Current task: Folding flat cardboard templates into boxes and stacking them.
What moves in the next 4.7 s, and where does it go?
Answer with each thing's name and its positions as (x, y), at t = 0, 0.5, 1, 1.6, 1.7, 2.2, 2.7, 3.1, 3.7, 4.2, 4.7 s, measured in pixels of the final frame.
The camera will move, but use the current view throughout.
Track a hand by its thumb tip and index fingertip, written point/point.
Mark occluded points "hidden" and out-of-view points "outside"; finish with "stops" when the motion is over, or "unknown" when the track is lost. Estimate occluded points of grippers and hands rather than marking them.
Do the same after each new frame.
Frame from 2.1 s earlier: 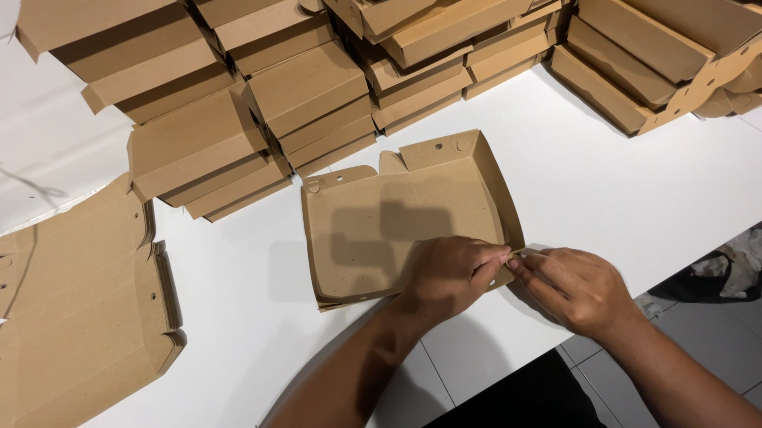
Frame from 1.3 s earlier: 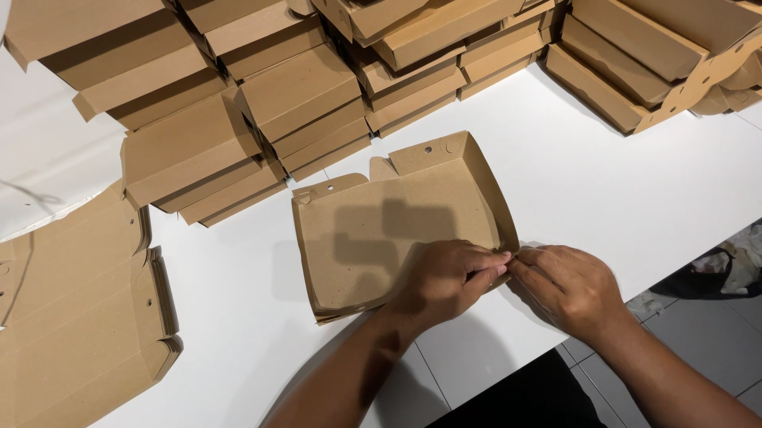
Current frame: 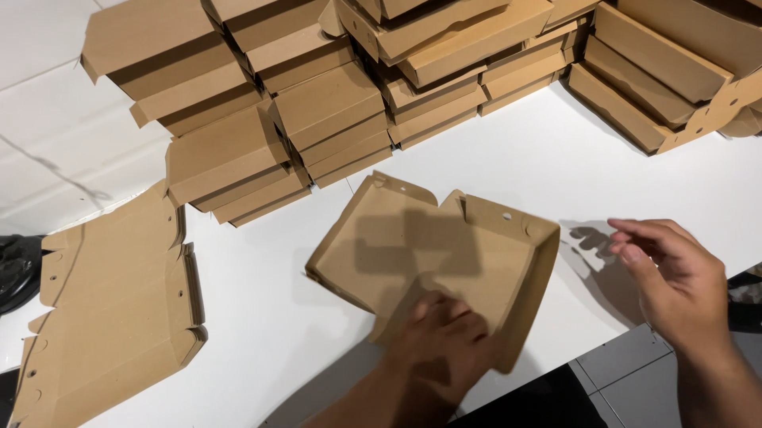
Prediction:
brown cardboard clamshell box: (429, 264) (404, 265) (398, 259) (405, 248) (407, 244) (389, 207) (401, 211) (404, 227) (396, 220) (384, 219) (382, 215)
left hand: (464, 341)/(480, 357) (369, 343)/(334, 320) (349, 324)/(354, 277) (333, 285)/(341, 264) (323, 278)/(339, 256) (320, 225)/(324, 213) (321, 230)/(325, 215) (324, 242)/(329, 220) (350, 256)/(344, 253) (338, 240)/(327, 226) (337, 238)/(299, 229)
right hand: (622, 251)/(611, 229) (478, 255)/(469, 244) (471, 261)/(442, 236) (482, 234)/(470, 220) (479, 223)/(460, 209) (443, 170)/(428, 164) (456, 176)/(448, 176) (471, 196)/(444, 179) (460, 243)/(428, 179) (447, 234)/(422, 185) (440, 234)/(420, 189)

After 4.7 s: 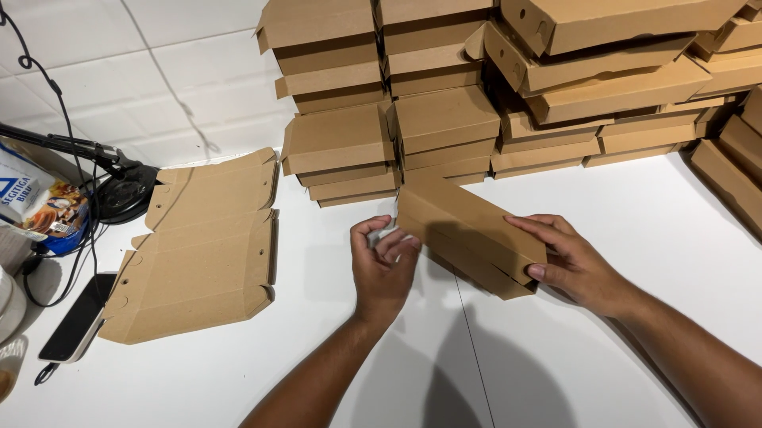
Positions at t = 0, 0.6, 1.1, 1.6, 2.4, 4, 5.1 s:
brown cardboard clamshell box: (469, 235) (464, 230) (455, 249) (475, 255) (470, 253) outside hidden
brown cardboard box template: (202, 243) (202, 243) (202, 243) (202, 243) (202, 243) (202, 243) (186, 248)
left hand: (424, 244)/(389, 225) (488, 286)/(474, 271) (399, 259)/(357, 225) (431, 249)/(403, 220) (405, 255)/(403, 232) (465, 278)/(457, 246) (279, 246)/(250, 230)
right hand: (527, 270)/(513, 221) (522, 276)/(490, 277) (512, 307)/(492, 239) (503, 309)/(527, 204) (497, 289)/(503, 283) (645, 140)/outside (489, 266)/(474, 217)

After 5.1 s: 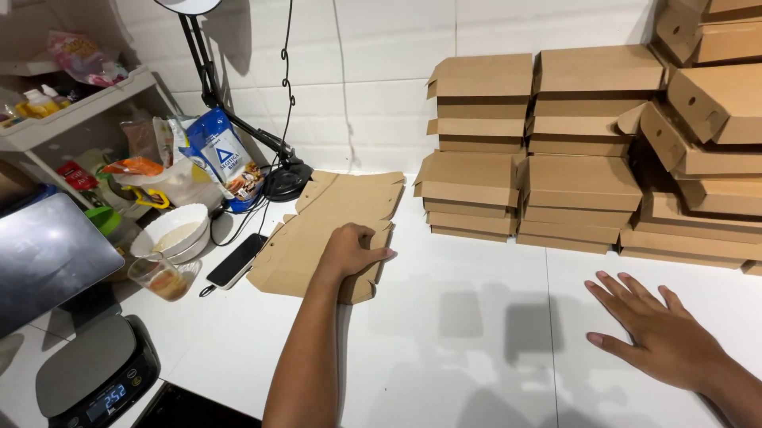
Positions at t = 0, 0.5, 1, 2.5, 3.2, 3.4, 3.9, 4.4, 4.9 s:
brown cardboard box template: (331, 228) (322, 230) (319, 232) (716, 375) (749, 346) (699, 335) (638, 299) (637, 297) (625, 304)
left hand: (393, 251)/(372, 232) (381, 250)/(369, 239) (377, 249)/(376, 233) outside (490, 426)/(549, 361) (490, 385)/(529, 349) (517, 360)/(524, 356) (569, 362)/(555, 372) (553, 359)/(551, 372)
right hand: (593, 336)/(586, 282) (594, 341)/(585, 285) (596, 340)/(586, 285) outside outside/(664, 367) outside/(584, 365) (568, 384)/(563, 370) (552, 379)/(558, 374) (544, 370)/(552, 369)

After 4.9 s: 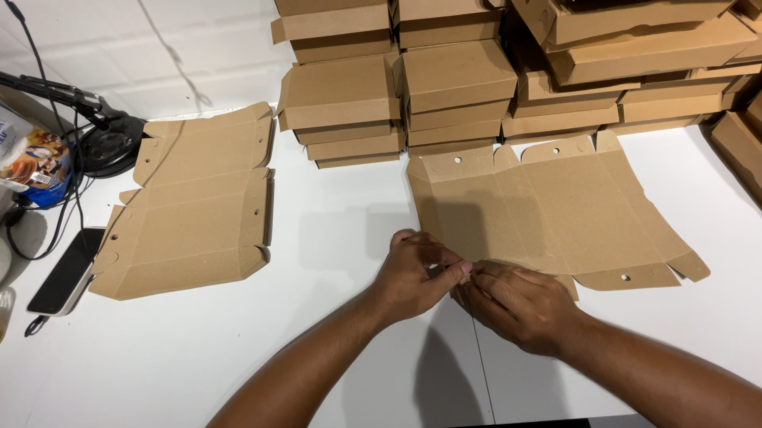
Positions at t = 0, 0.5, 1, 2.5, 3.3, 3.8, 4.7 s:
brown cardboard box template: (538, 218) (544, 217) (542, 218) (500, 212) (509, 210) (496, 209) (484, 218)
left hand: (465, 268)/(465, 279) (458, 280)/(471, 271) (462, 280)/(472, 273) (449, 267)/(459, 269) (478, 282)/(467, 297) (476, 289)/(463, 310) (459, 294)/(450, 296)
right hand: (458, 286)/(466, 284) (468, 287)/(471, 278) (473, 278)/(473, 280) (507, 278)/(501, 271) (498, 287)/(501, 281) (485, 290)/(500, 293) (473, 293)/(489, 303)

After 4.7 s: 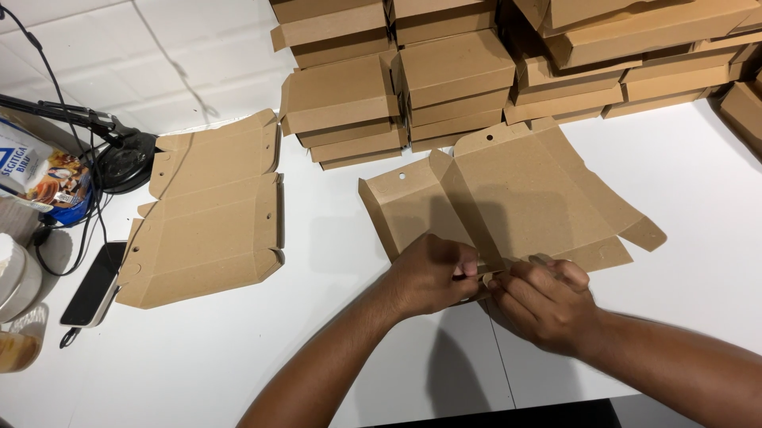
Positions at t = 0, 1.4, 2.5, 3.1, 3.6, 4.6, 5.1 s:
brown cardboard box template: (491, 208) (478, 205) (514, 299) (502, 250) (485, 239) (491, 241) (516, 225)
left hand: (471, 284)/(463, 287) (476, 292)/(463, 304) (411, 302)/(454, 274) (443, 277)/(462, 295) (447, 273)/(479, 274) (511, 289)/(513, 303) (555, 269)/(567, 278)
right hand: (485, 283)/(501, 291) (485, 279)/(494, 284) (586, 403)/(582, 383) (648, 273)/(611, 231) (573, 351)/(591, 317) (542, 317)/(539, 314) (582, 283)/(582, 270)

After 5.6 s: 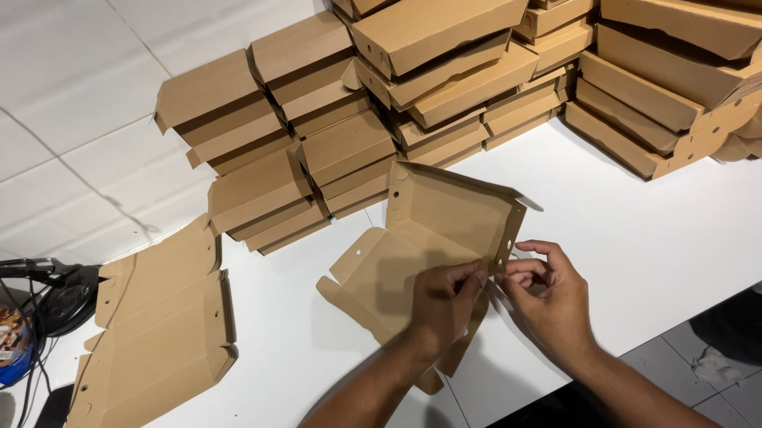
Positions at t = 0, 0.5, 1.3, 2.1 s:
left hand: (480, 272)/(498, 272) (482, 274)/(485, 288) (484, 286)/(490, 292) (481, 289)/(472, 299)
right hand: (506, 278)/(516, 249) (499, 280)/(510, 257) (496, 289)/(515, 257) (495, 302)/(499, 260)

